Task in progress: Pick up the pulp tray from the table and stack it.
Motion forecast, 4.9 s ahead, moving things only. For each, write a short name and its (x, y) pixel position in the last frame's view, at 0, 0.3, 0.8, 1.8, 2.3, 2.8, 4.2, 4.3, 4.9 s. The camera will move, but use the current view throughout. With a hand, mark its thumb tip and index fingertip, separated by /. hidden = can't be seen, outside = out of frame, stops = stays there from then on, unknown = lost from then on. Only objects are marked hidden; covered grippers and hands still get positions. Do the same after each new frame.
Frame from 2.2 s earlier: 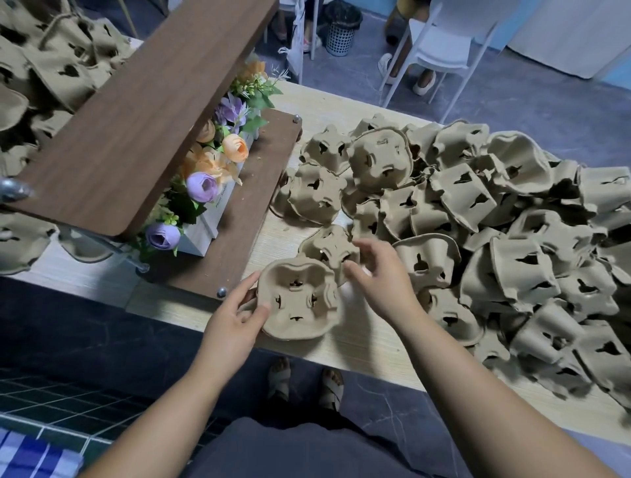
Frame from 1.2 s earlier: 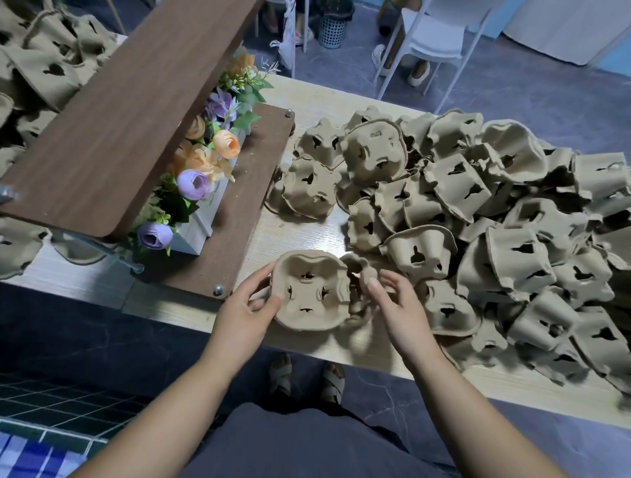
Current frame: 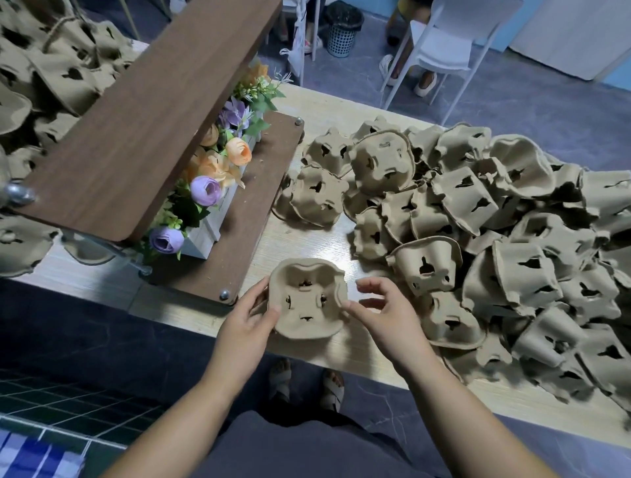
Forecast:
stack of brown pulp trays: (307, 300) (305, 283) (300, 254) (299, 257) (304, 256) (299, 259) (296, 259) (295, 258) (296, 264)
brown pulp cup tray: (307, 298) (305, 282) (300, 254) (299, 257) (304, 256) (299, 259) hidden hidden hidden
brown pulp cup tray: (317, 194) (317, 194) (313, 190) (347, 258) (352, 266) (345, 223) (295, 258) (295, 258) (296, 264)
brown pulp cup tray: (285, 199) (285, 199) (285, 199) (285, 199) (285, 199) (285, 199) (311, 197) (324, 195) (328, 195)
left hand: (281, 302)/(276, 273) (279, 289)/(276, 258) (269, 259)/(268, 231) (273, 259)/(273, 232) (273, 259)/(273, 233) (267, 245)/(278, 230) (267, 260)/(264, 232) stops
right hand: (342, 302)/(354, 283) (337, 288)/(337, 266) (313, 205)/(326, 167) (342, 262)/(354, 242) (364, 251)/(375, 256) (378, 237)/(380, 237) (318, 203)/(327, 173) (332, 207)/(342, 177) (335, 234)/(347, 211)

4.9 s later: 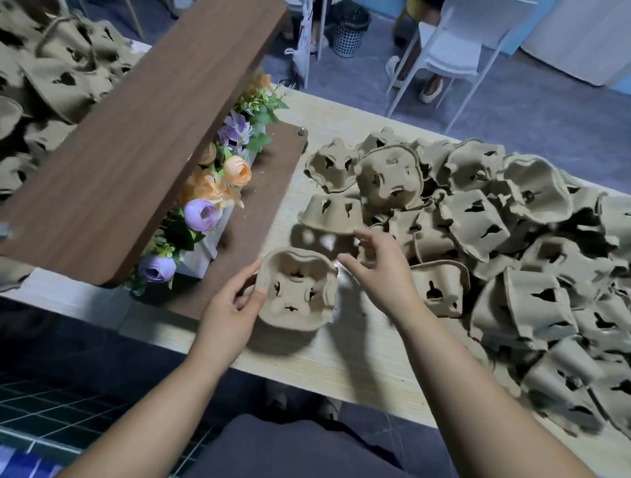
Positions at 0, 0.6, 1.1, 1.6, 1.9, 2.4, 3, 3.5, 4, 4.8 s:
stack of brown pulp trays: (296, 289) (285, 301) (285, 300) (284, 299) (285, 298) (294, 296) (319, 301) (300, 306) (306, 303) (322, 240)
brown pulp cup tray: (296, 289) (285, 301) (285, 300) (284, 299) (285, 298) (294, 296) (319, 301) (300, 306) hidden hidden
brown pulp cup tray: (331, 215) (306, 199) (316, 231) (312, 237) (316, 213) (386, 280) (367, 291) (358, 287) (309, 304) (325, 238)
left hand: (265, 286)/(265, 257) (254, 300)/(252, 270) (253, 299)/(252, 269) (252, 298)/(251, 267) (252, 296)/(251, 266) (262, 294)/(260, 265) (286, 293)/(289, 267) (263, 293)/(275, 274) (279, 305)/(278, 280) (293, 236)/(297, 209)
right hand: (338, 256)/(351, 231) (312, 219)/(335, 184) (300, 211)/(323, 168) (301, 248)/(316, 206) (318, 215)/(336, 194) (397, 288)/(406, 257) (367, 288)/(377, 293) (394, 294)/(399, 299) (333, 316)/(347, 319) (382, 218)/(382, 208)

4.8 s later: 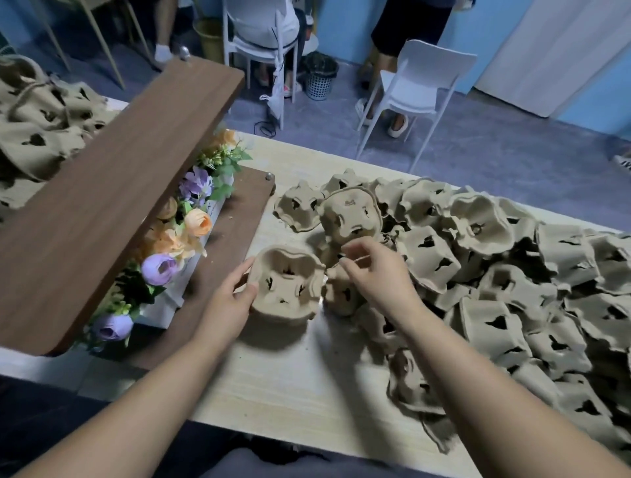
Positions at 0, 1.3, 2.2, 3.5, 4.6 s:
stack of brown pulp trays: (286, 283) (271, 292) (269, 297) (273, 290) (270, 295)
brown pulp cup tray: (286, 283) (269, 291) hidden hidden hidden
brown pulp cup tray: (351, 215) (324, 288) (274, 282) (275, 293) (272, 295)
brown pulp cup tray: (300, 206) (300, 206) (300, 206) (293, 202) (328, 288)
left hand: (257, 281)/(260, 254) (242, 299)/(242, 269) (221, 277)/(241, 265) (243, 293)/(242, 269) (244, 303)/(242, 276)
right hand: (340, 259)/(340, 250) (299, 292)/(330, 262) (306, 273)/(306, 279) (294, 208)/(309, 186) (302, 307)/(340, 275)

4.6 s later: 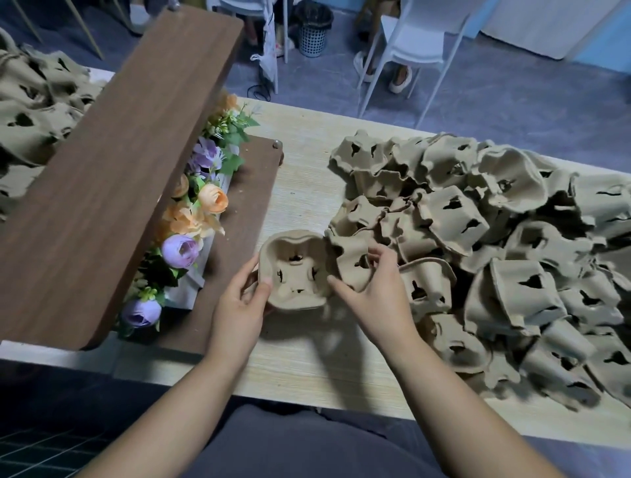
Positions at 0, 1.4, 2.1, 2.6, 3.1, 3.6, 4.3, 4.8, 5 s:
stack of brown pulp trays: (294, 269) (314, 280) (334, 277) (324, 279) (333, 280) stops
brown pulp cup tray: (353, 258) (315, 281) (339, 278) (324, 278) hidden hidden hidden hidden hidden
brown pulp cup tray: (454, 219) (454, 219) (470, 192) (364, 272) (342, 270) (332, 277) stops
brown pulp cup tray: (412, 236) (412, 236) (412, 236) (412, 236) (412, 236) (412, 236) (417, 230) (465, 217) (424, 245)
left hand: (267, 278)/(263, 251) (286, 287)/(280, 257) (304, 283)/(300, 254) (299, 274)/(304, 254) (299, 272)/(304, 253) (304, 276)/(305, 254) stops
right hand: (328, 279)/(364, 244) (390, 264)/(403, 254) (487, 220)/(492, 224) (399, 296)/(406, 301) (381, 263)/(389, 250) (365, 282)/(376, 273) (409, 245)/(430, 211) (478, 229)/(498, 191) (436, 286)/(445, 229)

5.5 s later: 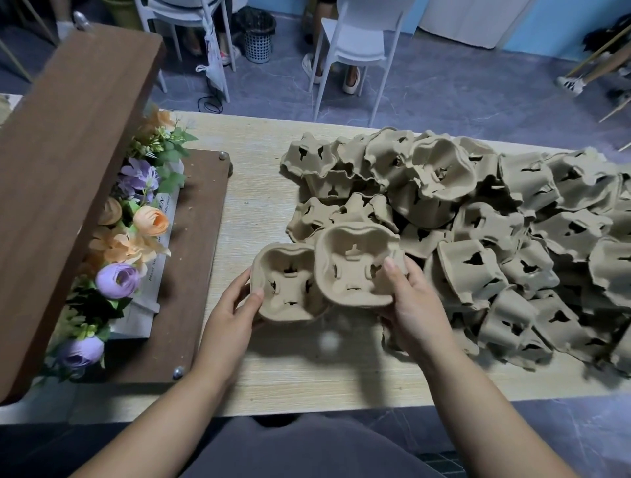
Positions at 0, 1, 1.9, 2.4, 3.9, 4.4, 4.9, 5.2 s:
brown pulp cup tray: (357, 263) (293, 282) (284, 285) (284, 285) hidden hidden hidden hidden
brown pulp cup tray: (380, 276) (377, 279) (313, 279) (338, 308) (288, 283) (288, 284) hidden hidden
brown pulp cup tray: (353, 233) (353, 233) (353, 233) (353, 233) (351, 232) (374, 227) (297, 280) (292, 274)
left hand: (261, 287)/(260, 264) (263, 290)/(259, 266) (259, 298)/(258, 270) (259, 296)/(255, 269) (256, 292)/(255, 270) (257, 292)/(258, 270) (249, 285)/(263, 268) (242, 283)/(259, 270)
right hand: (377, 256)/(373, 248) (376, 277)/(388, 243) (308, 283)/(311, 272) (326, 319)/(328, 244) (342, 272)/(356, 262) (413, 226)/(423, 233) (335, 284)/(340, 257) (324, 286)/(333, 264)

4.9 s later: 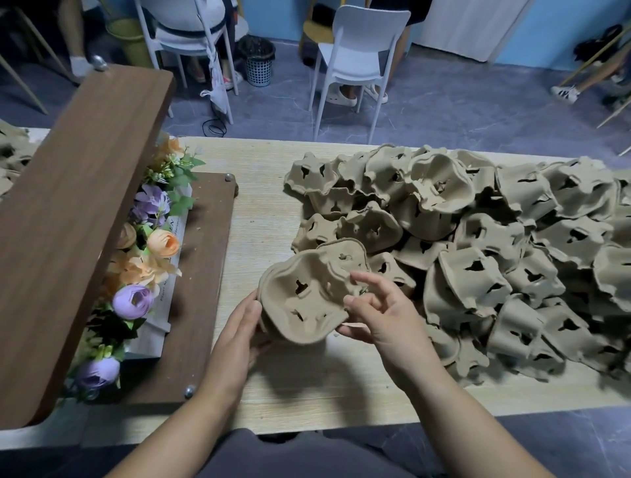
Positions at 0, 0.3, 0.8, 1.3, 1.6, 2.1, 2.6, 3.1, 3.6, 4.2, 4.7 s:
stack of brown pulp trays: (298, 304) (295, 300) (298, 299) (285, 307) (285, 308) (285, 306) (284, 307) (281, 313) (284, 308) (285, 306) (279, 308)
brown pulp cup tray: (305, 296) (299, 290) (298, 298) (285, 307) (285, 308) (285, 306) (284, 307) hidden hidden hidden hidden
brown pulp cup tray: (345, 257) (345, 257) (345, 257) (333, 262) (350, 272) (339, 298) (359, 314) (276, 307) (283, 304) (284, 302) (277, 309)
brown pulp cup tray: (373, 227) (373, 227) (373, 227) (373, 227) (373, 227) (373, 227) (373, 227) (373, 227) (373, 227) (362, 226) (327, 279)
left hand: (258, 302)/(271, 285) (251, 300)/(267, 287) (270, 303)/(269, 286) (254, 320)/(250, 296) (253, 319)/(248, 297) (256, 317)/(254, 296) (254, 316)/(251, 296) (229, 303)/(259, 298) (233, 304)/(255, 293) (254, 311)/(254, 294) (251, 307)/(258, 296)
right hand: (341, 299)/(345, 272) (330, 301)/(338, 279) (330, 312)/(341, 306) (338, 284)/(338, 248) (353, 280)/(364, 238) (319, 301)/(335, 286) (382, 287)/(386, 298) (319, 314)/(323, 321) (313, 315)/(328, 312) (384, 210)/(387, 208) (357, 291)/(356, 271)

